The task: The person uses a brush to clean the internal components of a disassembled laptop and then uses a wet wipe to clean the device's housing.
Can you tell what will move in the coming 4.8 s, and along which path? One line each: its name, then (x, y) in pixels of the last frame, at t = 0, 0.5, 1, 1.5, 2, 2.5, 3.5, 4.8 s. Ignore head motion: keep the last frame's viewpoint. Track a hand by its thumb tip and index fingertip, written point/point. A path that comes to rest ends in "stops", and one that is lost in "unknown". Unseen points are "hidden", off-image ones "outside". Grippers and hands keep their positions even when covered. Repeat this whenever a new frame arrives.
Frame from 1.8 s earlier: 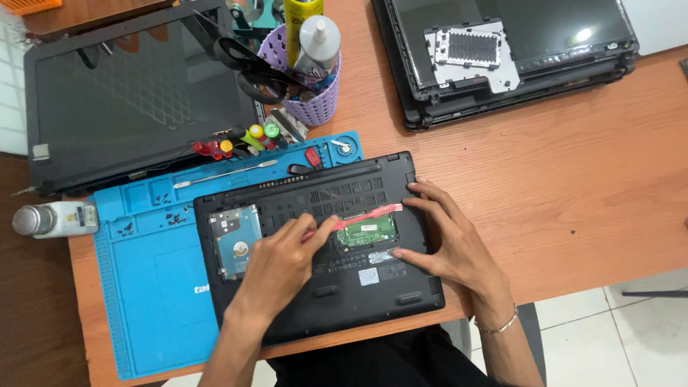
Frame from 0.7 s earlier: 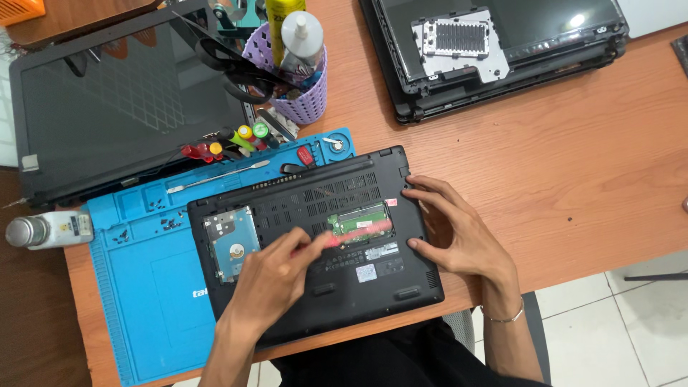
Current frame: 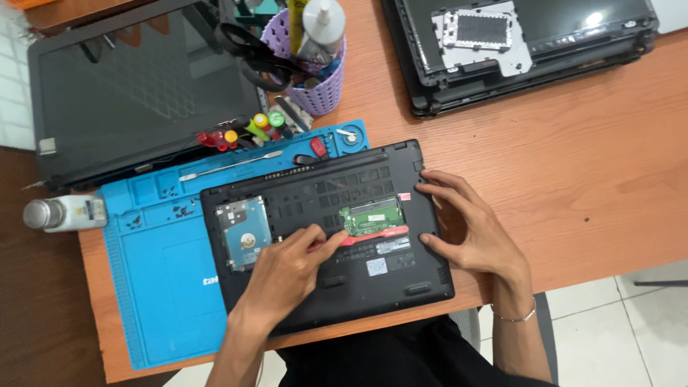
red toothbrush: (358, 239) (307, 250) (312, 243) (334, 235) (362, 234) (353, 259) (243, 264) (359, 123)
left hand: (313, 257)/(344, 233) (263, 270)/(294, 244) (271, 262)/(299, 238) (293, 252)/(321, 230) (314, 252)/(347, 228) (309, 273)/(338, 253) (228, 305)/(225, 278) (263, 221)/(269, 207)
right hand: (423, 241)/(418, 192) (423, 241)/(418, 191) (425, 240)/(420, 193) (427, 240)/(421, 193) (426, 240)/(418, 193) (429, 237)/(419, 194) (418, 228)/(414, 184) (371, 124)/(372, 110)

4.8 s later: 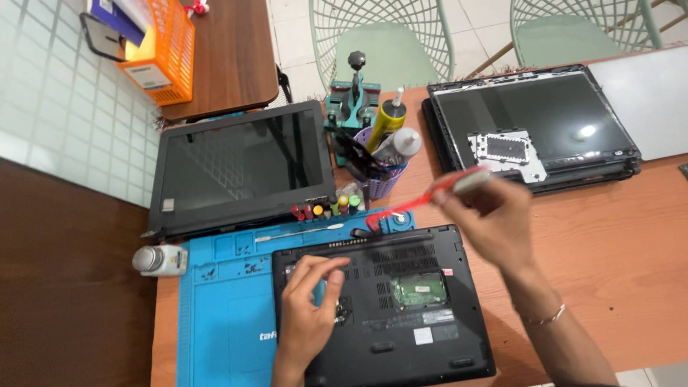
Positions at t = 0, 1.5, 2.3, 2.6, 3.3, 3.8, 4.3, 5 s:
red toothbrush: (427, 197) (401, 156) stops
yellow wet wipes pack: hidden outside outside outside outside outside outside (611, 242)
left hand: (339, 273)/(344, 261) (435, 244)/(440, 232) (574, 223)/(578, 211) (610, 206)/(609, 198) (664, 222)/(656, 224) (674, 218)/(666, 220) (683, 202)/(677, 203) (573, 217)/(565, 211)
right hand: (438, 199)/(438, 188) (525, 224)/(522, 207) (680, 248)/(669, 237) outside outside outside outside (647, 275)/(645, 252)

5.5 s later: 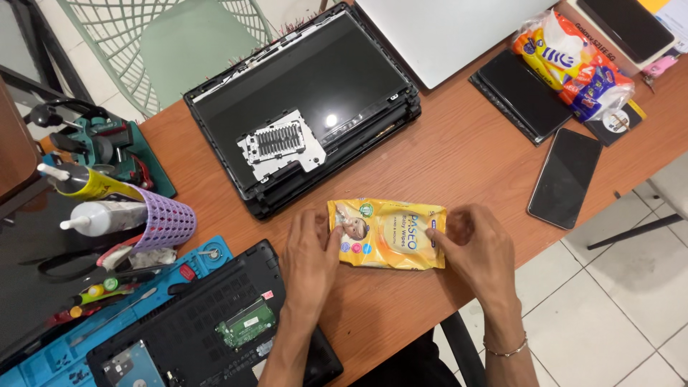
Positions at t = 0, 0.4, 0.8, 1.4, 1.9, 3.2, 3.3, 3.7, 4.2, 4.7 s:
left hand: (336, 230)/(322, 219) (361, 234)/(358, 218) (375, 232)/(370, 233) (366, 236)/(372, 227) (364, 240)/(373, 231) (379, 229)/(378, 221) (384, 231)/(381, 224) (382, 233)/(381, 224) (387, 231)/(384, 219) (372, 213)/(367, 213)
right hand: (429, 232)/(449, 216) (380, 250)/(376, 216) (379, 251)/(373, 216) (393, 237)/(396, 225) (394, 240)/(400, 224) (389, 251)/(396, 210) (388, 248)/(396, 214) (388, 237)/(398, 227) (392, 241)/(396, 216) (389, 238)/(397, 215)

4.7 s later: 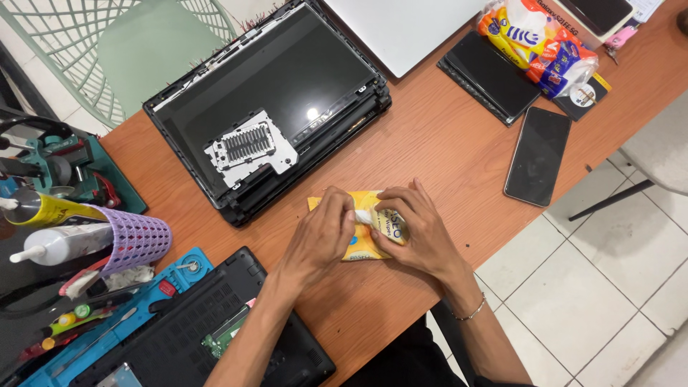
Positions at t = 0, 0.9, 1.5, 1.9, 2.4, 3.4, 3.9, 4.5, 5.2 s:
white wet wipe: (362, 216) (310, 218) (309, 225) (320, 220) (331, 215) (374, 229) (302, 238) (329, 238) hidden
left hand: (351, 211)/(346, 211) (288, 206)/(290, 187) (261, 210)/(282, 204) (215, 206)/(238, 195) (195, 216)/(220, 204) (363, 265)/(353, 224) (310, 231)/(308, 242) (334, 241)/(321, 203) (320, 249)/(303, 209)
right hand: (371, 235)/(377, 210) (348, 231)/(347, 220) (372, 233)/(364, 225) (392, 244)/(391, 237) (448, 232)/(428, 209) (414, 221)/(398, 199) (362, 243)/(363, 210) (366, 250)/(367, 197) (388, 238)/(387, 193)

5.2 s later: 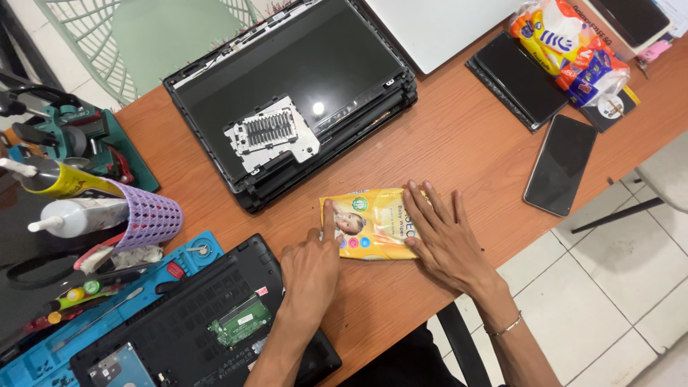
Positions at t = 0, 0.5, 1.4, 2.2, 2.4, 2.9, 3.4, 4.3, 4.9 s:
yellow wet wipes pack: (377, 224) (380, 224) (394, 211) (546, 55) (546, 56) (556, 37) stops
white wet wipe: hidden hidden (335, 208) (508, 8) (513, 5) (530, 15) (445, 167) (358, 263) (211, 342)
left hand: (335, 244)/(321, 203) (340, 240)/(323, 202) (351, 192)/(340, 194) outside/(514, 0) outside/(521, 2) outside (463, 147)/(455, 152) (350, 246)/(368, 240) (187, 312)/(220, 298)
right hand: (405, 238)/(406, 193) (372, 261)/(359, 219) (447, 221)/(454, 211) (610, 75)/(627, 55) (610, 80)/(626, 56) (542, 154)/(552, 132) (473, 232)/(476, 213) (379, 275)/(380, 221) (323, 228)/(314, 217)

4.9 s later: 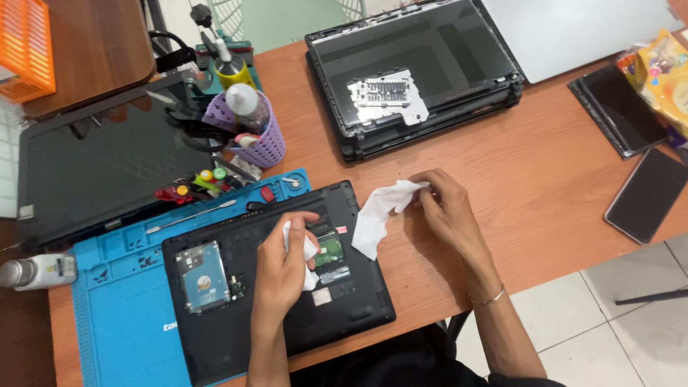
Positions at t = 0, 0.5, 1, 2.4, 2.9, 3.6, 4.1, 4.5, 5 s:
white wet wipe: (304, 253) (284, 263) (249, 274) (219, 254) (240, 244) (247, 229) (245, 229) (162, 286) (180, 293)
torn piece of white wet wipe: (380, 213) (377, 204) (303, 175) (299, 167) stops
left hand: (298, 218)/(317, 221) (277, 229)/(299, 230) (237, 240)/(262, 238) (219, 253)/(231, 253) (238, 252)/(235, 242) (252, 243)/(247, 227) (250, 242)/(246, 225) (159, 285)/(160, 276) (171, 296)/(171, 283)
right hand: (419, 189)/(409, 180) (381, 209)/(383, 200) (322, 170)/(311, 162) (314, 224)/(308, 210) (316, 226)/(308, 209) (312, 229)/(305, 209) (308, 224)/(309, 193) (311, 223)/(314, 197) (324, 221)/(328, 197)

